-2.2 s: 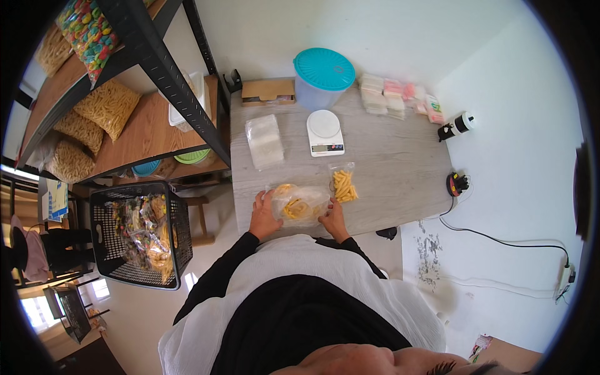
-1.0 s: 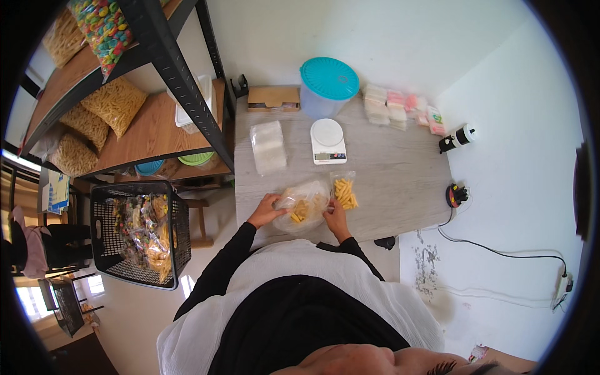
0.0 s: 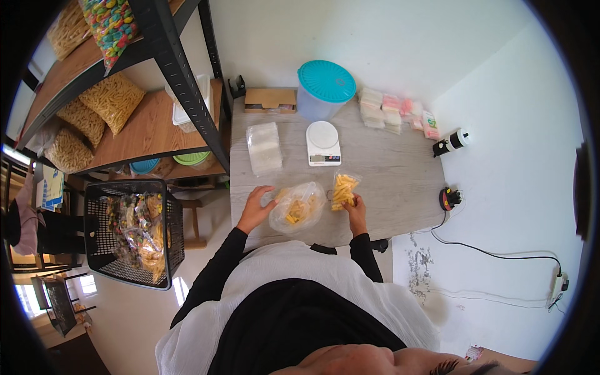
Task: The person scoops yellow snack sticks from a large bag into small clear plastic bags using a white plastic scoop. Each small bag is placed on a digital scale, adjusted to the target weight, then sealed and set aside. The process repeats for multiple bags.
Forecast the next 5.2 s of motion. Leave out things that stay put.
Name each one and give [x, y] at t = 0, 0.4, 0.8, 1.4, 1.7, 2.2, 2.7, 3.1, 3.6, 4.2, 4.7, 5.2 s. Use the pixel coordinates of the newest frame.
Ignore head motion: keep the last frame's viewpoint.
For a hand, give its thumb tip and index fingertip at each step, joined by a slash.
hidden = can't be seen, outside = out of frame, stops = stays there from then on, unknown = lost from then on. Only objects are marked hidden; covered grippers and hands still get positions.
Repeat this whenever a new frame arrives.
small clear snack bag: [344, 190] [308, 186] [298, 197] [308, 189] [333, 144] [333, 139] [333, 139] [333, 139] [309, 153] [257, 210] [262, 231] [264, 227]
left hand: [277, 203]/[273, 187] [313, 200]/[308, 183] [300, 214]/[300, 197] [290, 208]/[290, 185] [259, 192]/[258, 179] [253, 195]/[252, 187] [257, 191]/[257, 182] [255, 192]/[256, 184] [285, 184]/[278, 152] [270, 227]/[266, 191] [274, 237]/[273, 217] [276, 230]/[275, 213]
right hand: [342, 203]/[349, 193] [310, 205]/[318, 191] [313, 195]/[314, 191] [329, 177]/[329, 176] [352, 146]/[355, 144] [352, 149]/[353, 149] [367, 160]/[365, 162] [353, 151]/[353, 151] [330, 152]/[328, 148] [316, 187]/[317, 177] [320, 208]/[324, 207] [327, 211]/[328, 213]

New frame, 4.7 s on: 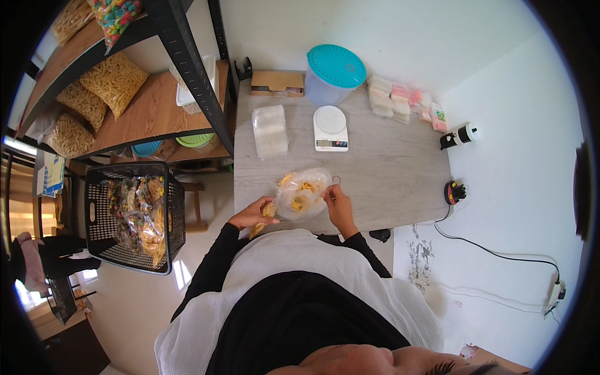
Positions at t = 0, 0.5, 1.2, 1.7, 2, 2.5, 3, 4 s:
small clear snack bag: [264, 216] [267, 212] [270, 212] [269, 210] [270, 199] [286, 187] [288, 186] [290, 193]
white plastic scoop: hidden [310, 198] [309, 195] [310, 200] [316, 199] [319, 187] [323, 182] hidden
left hand: [277, 222]/[276, 202] [279, 215]/[279, 198] [282, 215]/[282, 199] [281, 212]/[279, 194] [282, 214]/[277, 185] [299, 202]/[289, 173] [301, 201]/[289, 171] [294, 203]/[297, 187]
right hand: [324, 194]/[329, 193] [332, 197]/[332, 200] [325, 199]/[327, 199] [336, 200]/[335, 201] [350, 199]/[349, 201] [356, 188]/[358, 187] [349, 192]/[357, 191] [308, 190]/[310, 188]

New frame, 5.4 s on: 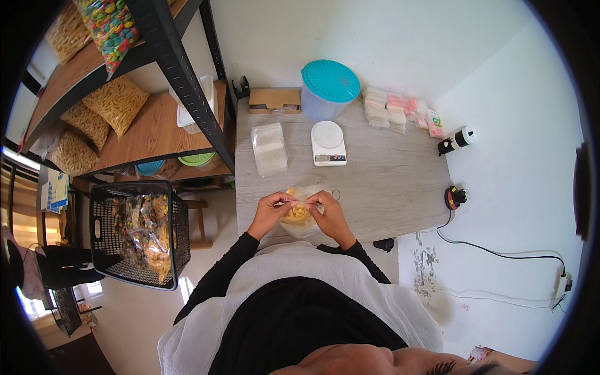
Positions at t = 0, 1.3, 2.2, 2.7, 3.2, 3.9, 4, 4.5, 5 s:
large clear bag of yellow snack sticks: [300, 223] [300, 223] [294, 216] [297, 213] [299, 211] stops
small clear snack bag: [298, 211] [295, 213] [176, 215] [139, 239] [148, 219] hidden hidden hidden hidden
left hand: [293, 204]/[294, 201] [291, 207]/[292, 204] [186, 220]/[169, 214] [145, 243]/[140, 249] [158, 221]/[148, 218] [276, 168]/[275, 161] [275, 168]/[274, 163] [271, 162]/[268, 161] [277, 157]/[274, 158]
right hand: [309, 207]/[311, 203] [302, 207]/[305, 204] [306, 199]/[304, 196] [309, 199]/[305, 196] [312, 196]/[310, 193] [326, 199]/[324, 197] [326, 199]/[324, 196] [324, 197]/[322, 194] [319, 190]/[320, 182]

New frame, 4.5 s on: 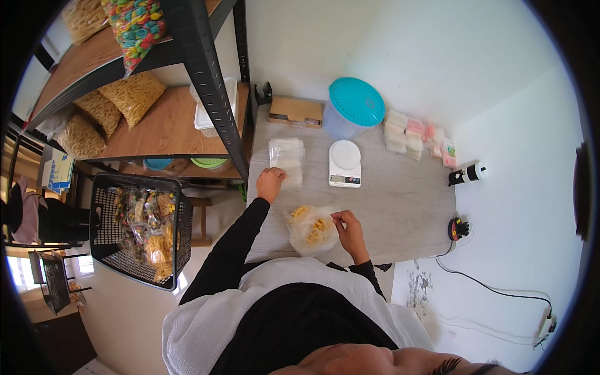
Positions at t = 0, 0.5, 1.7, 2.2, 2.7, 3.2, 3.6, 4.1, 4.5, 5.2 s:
large clear bag of yellow snack sticks: [312, 230] [311, 229] [311, 245] [311, 245] [311, 245] [311, 245] [314, 231] [318, 226] [314, 227] [316, 230]
small clear snack bag: [286, 159] [287, 163] [310, 230] [309, 232] [305, 229] [292, 244] [280, 216] [290, 219] [288, 217] [283, 216]
left hand: [285, 175]/[283, 174] [295, 176]/[292, 176] [303, 234]/[306, 231] [303, 231]/[299, 229] [301, 232]/[296, 221] [292, 262]/[310, 234] [288, 236]/[293, 207] [296, 242]/[302, 208] [300, 233]/[291, 206] [297, 223]/[287, 209]
right hand: [336, 220]/[334, 217] [332, 214]/[334, 205] [315, 241]/[321, 226] [318, 238]/[321, 234] [317, 239]/[317, 237] [306, 255]/[302, 250] [331, 230]/[330, 222] [307, 237]/[309, 226] [336, 232]/[340, 225] [340, 240]/[343, 238]

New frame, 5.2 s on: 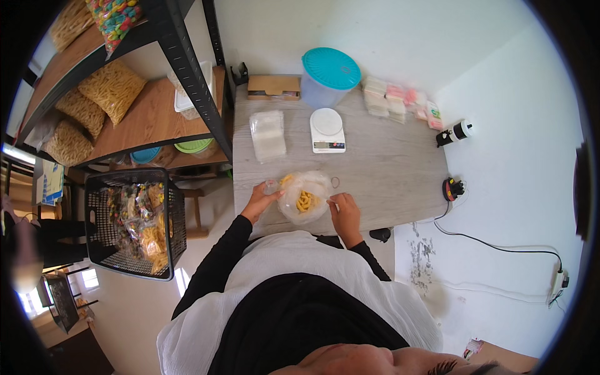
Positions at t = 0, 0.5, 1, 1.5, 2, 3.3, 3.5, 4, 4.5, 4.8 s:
large clear bag of yellow snack sticks: [305, 196] [304, 195] [304, 191] [306, 190] [307, 191] [298, 187] stops
small clear snack bag: [271, 188] [271, 190] [269, 196] [271, 205] [274, 203] [261, 191] [259, 190] [261, 189] [257, 185] [253, 184]
white plastic scoop: [311, 199] [310, 198] [309, 195] [311, 195] [314, 197] [304, 189] stops
left hand: [285, 192]/[275, 181] [283, 187]/[274, 182] [279, 192]/[276, 187] [282, 197]/[283, 198] [285, 196]/[286, 197] [269, 181]/[272, 181] [270, 183]/[268, 182] [270, 194]/[269, 180] [272, 195]/[259, 175] [272, 202]/[252, 166]
right hand: [330, 203]/[333, 201] [323, 203]/[326, 202] [321, 203]/[322, 202] [322, 204]/[324, 204] [320, 208]/[323, 208] [317, 191]/[318, 190] [318, 189]/[319, 185] [314, 190]/[315, 188] [322, 191]/[320, 189] [332, 188]/[329, 186]

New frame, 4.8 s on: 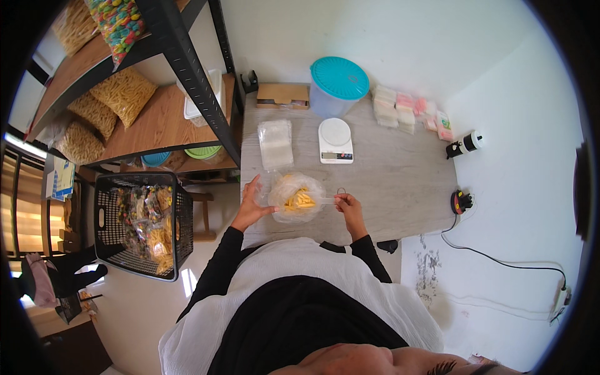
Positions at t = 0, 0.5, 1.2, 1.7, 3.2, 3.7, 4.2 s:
large clear bag of yellow snack sticks: [296, 197] [296, 197] [296, 197] [296, 197] [311, 204] stops
small clear snack bag: [260, 192] [281, 194] [280, 194] [265, 203] [287, 226] [276, 216] [303, 212]
white plastic scoop: [308, 200] [313, 187] [305, 190] [304, 202] [314, 200] [319, 199] [337, 194]
left hand: [277, 211]/[259, 175] [294, 211]/[281, 177] [294, 207]/[281, 180] [277, 212]/[263, 195] [289, 213]/[289, 207] [293, 216]/[276, 205] [312, 217]/[299, 200]
right hand: [338, 199]/[336, 197] [346, 181]/[343, 179] [325, 192]/[321, 188] [319, 202]/[318, 199] [331, 201]/[330, 199] [345, 194]/[342, 193] [367, 178]/[362, 177]

